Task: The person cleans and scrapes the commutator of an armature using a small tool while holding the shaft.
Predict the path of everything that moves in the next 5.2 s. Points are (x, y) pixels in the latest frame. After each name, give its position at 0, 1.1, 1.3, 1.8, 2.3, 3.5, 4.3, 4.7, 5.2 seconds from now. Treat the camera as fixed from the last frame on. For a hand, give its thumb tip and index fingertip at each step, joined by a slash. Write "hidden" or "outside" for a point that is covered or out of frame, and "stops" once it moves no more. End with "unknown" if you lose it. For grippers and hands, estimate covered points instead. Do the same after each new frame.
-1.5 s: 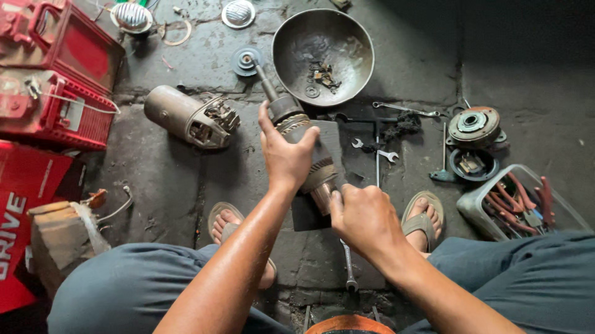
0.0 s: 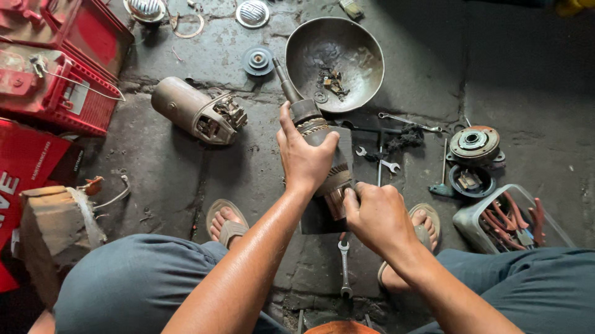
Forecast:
motor armature with copper commutator: (320, 147) (321, 146) (320, 142) (308, 133) (307, 135) (312, 129) stops
small dark scraper blade: hidden (355, 188) (355, 189) (385, 286) (399, 252) (365, 213) (350, 184) (381, 238) (362, 212)
left hand: (334, 134)/(282, 100) (335, 135)/(283, 102) (334, 133)/(282, 100) (323, 124)/(276, 96) (323, 125)/(277, 100) (325, 121)/(273, 90) stops
right hand: (347, 190)/(357, 201) (348, 189)/(356, 197) (352, 196)/(365, 206) (384, 288)/(396, 284) (399, 262)/(397, 256) (366, 220)/(368, 216) (345, 188)/(352, 187) (375, 244)/(382, 235) (362, 219)/(365, 216)

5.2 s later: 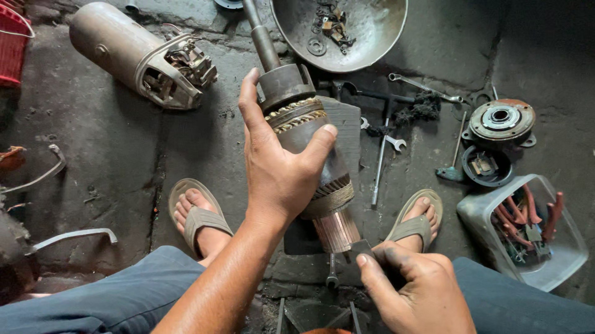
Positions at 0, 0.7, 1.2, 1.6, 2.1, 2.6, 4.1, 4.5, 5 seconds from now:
small dark scraper blade: (367, 253) (359, 236) (357, 240) (361, 228) (360, 226) (372, 249) (361, 235) (360, 227) (362, 230)
right hand: (367, 265)/(371, 258) (348, 235)/(358, 235) (347, 241)/(361, 245) (349, 231)/(359, 235) (345, 232)/(363, 236) (367, 256)/(373, 262) (350, 240)/(363, 246) (351, 231)/(356, 233) (356, 239)/(364, 236)

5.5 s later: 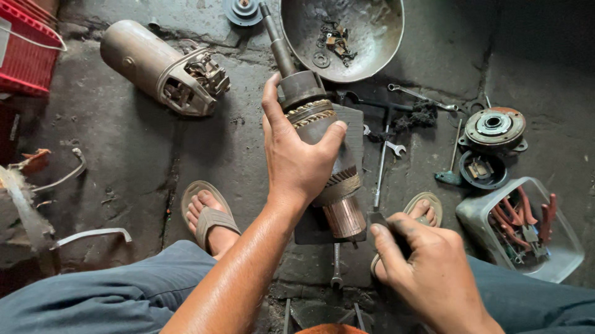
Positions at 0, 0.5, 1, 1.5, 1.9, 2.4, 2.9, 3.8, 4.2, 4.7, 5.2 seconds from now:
motor armature with copper commutator: (317, 134) (317, 135) (316, 135) (310, 129) (306, 127) (309, 132) (313, 126) (314, 126) (313, 124) (312, 125) (316, 132)
small dark scraper blade: (384, 225) (367, 211) (370, 228) (396, 253) (390, 248) (378, 249) (371, 237) (365, 255) (366, 234) (363, 225) (364, 231)
left hand: (338, 125)/(271, 74) (340, 126)/(273, 75) (338, 125)/(268, 75) (332, 117)/(265, 66) (328, 117)/(265, 72) (330, 122)/(265, 71) (334, 116)/(267, 70) (334, 118)/(267, 66) (334, 119)/(267, 67) (333, 116)/(263, 63) (337, 122)/(271, 70)
right hand: (375, 234)/(382, 234) (364, 219)/(370, 224) (362, 237)/(377, 232) (398, 263)/(410, 258) (397, 257)/(403, 242) (383, 253)/(385, 247) (370, 247)/(373, 236) (359, 259)/(368, 243) (362, 240)/(369, 241) (356, 230)/(365, 231) (357, 234)/(367, 236)

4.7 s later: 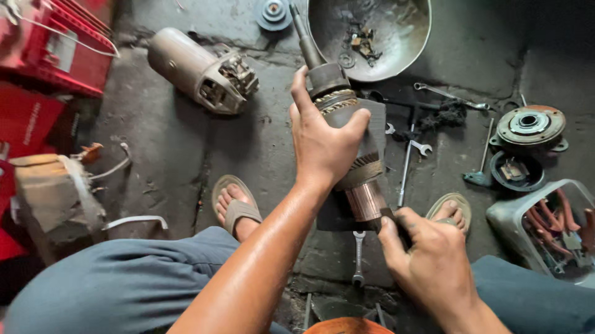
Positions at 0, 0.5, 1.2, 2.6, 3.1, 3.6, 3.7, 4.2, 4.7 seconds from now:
small dark scraper blade: (390, 217) (392, 223) (390, 212) (391, 203) (398, 236) (392, 227) (391, 226) (384, 213) (390, 227)
left hand: (363, 112)/(298, 64) (366, 118)/(305, 71) stops
right hand: (384, 221)/(392, 223) (385, 225)/(395, 228) (384, 213)/(393, 217) (381, 206)/(391, 193) (387, 238)/(395, 231) (388, 233)/(394, 227) (388, 236)/(394, 230) (380, 219)/(390, 221) (385, 231)/(394, 233)

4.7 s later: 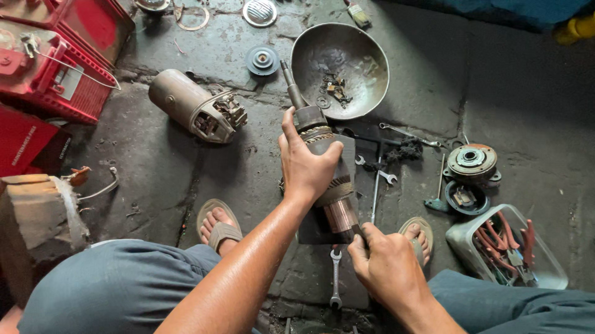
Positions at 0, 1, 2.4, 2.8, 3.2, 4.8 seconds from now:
motor armature with copper commutator: (322, 149) (322, 151) (322, 151) (321, 150) (323, 151) (295, 109)
small dark scraper blade: (360, 234) (354, 217) (357, 227) (358, 230) (357, 229) hidden
left hand: (337, 144)/(287, 106) (339, 145)/(288, 107) (337, 145)/(288, 107) (337, 144)/(287, 107) (339, 145)/(289, 107) (338, 103)/(289, 72)
right hand: (355, 238)/(363, 239) (350, 221)/(363, 224) (352, 233)/(362, 231) (352, 236)/(362, 235) (351, 235)/(362, 234) (347, 121)/(357, 122)

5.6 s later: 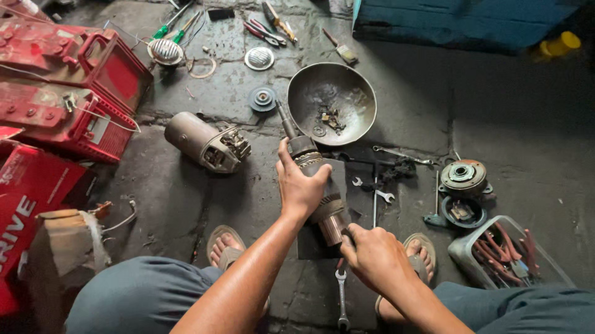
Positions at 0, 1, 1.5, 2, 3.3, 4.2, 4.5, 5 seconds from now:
motor armature with copper commutator: (314, 173) (302, 164) stops
small dark scraper blade: (348, 235) hidden hidden (376, 256) (342, 231) stops
left hand: (328, 167)/(283, 138) (313, 158)/(273, 132) (312, 160)/(275, 135) (312, 159)/(274, 135) (316, 156)/(273, 130) stops
right hand: (342, 238)/(353, 240) (371, 296)/(370, 293) (371, 308)/(370, 298) (376, 260)/(380, 251) (341, 233)/(349, 234) (343, 234)/(352, 242) (341, 233)/(350, 239) (339, 228)/(347, 232)

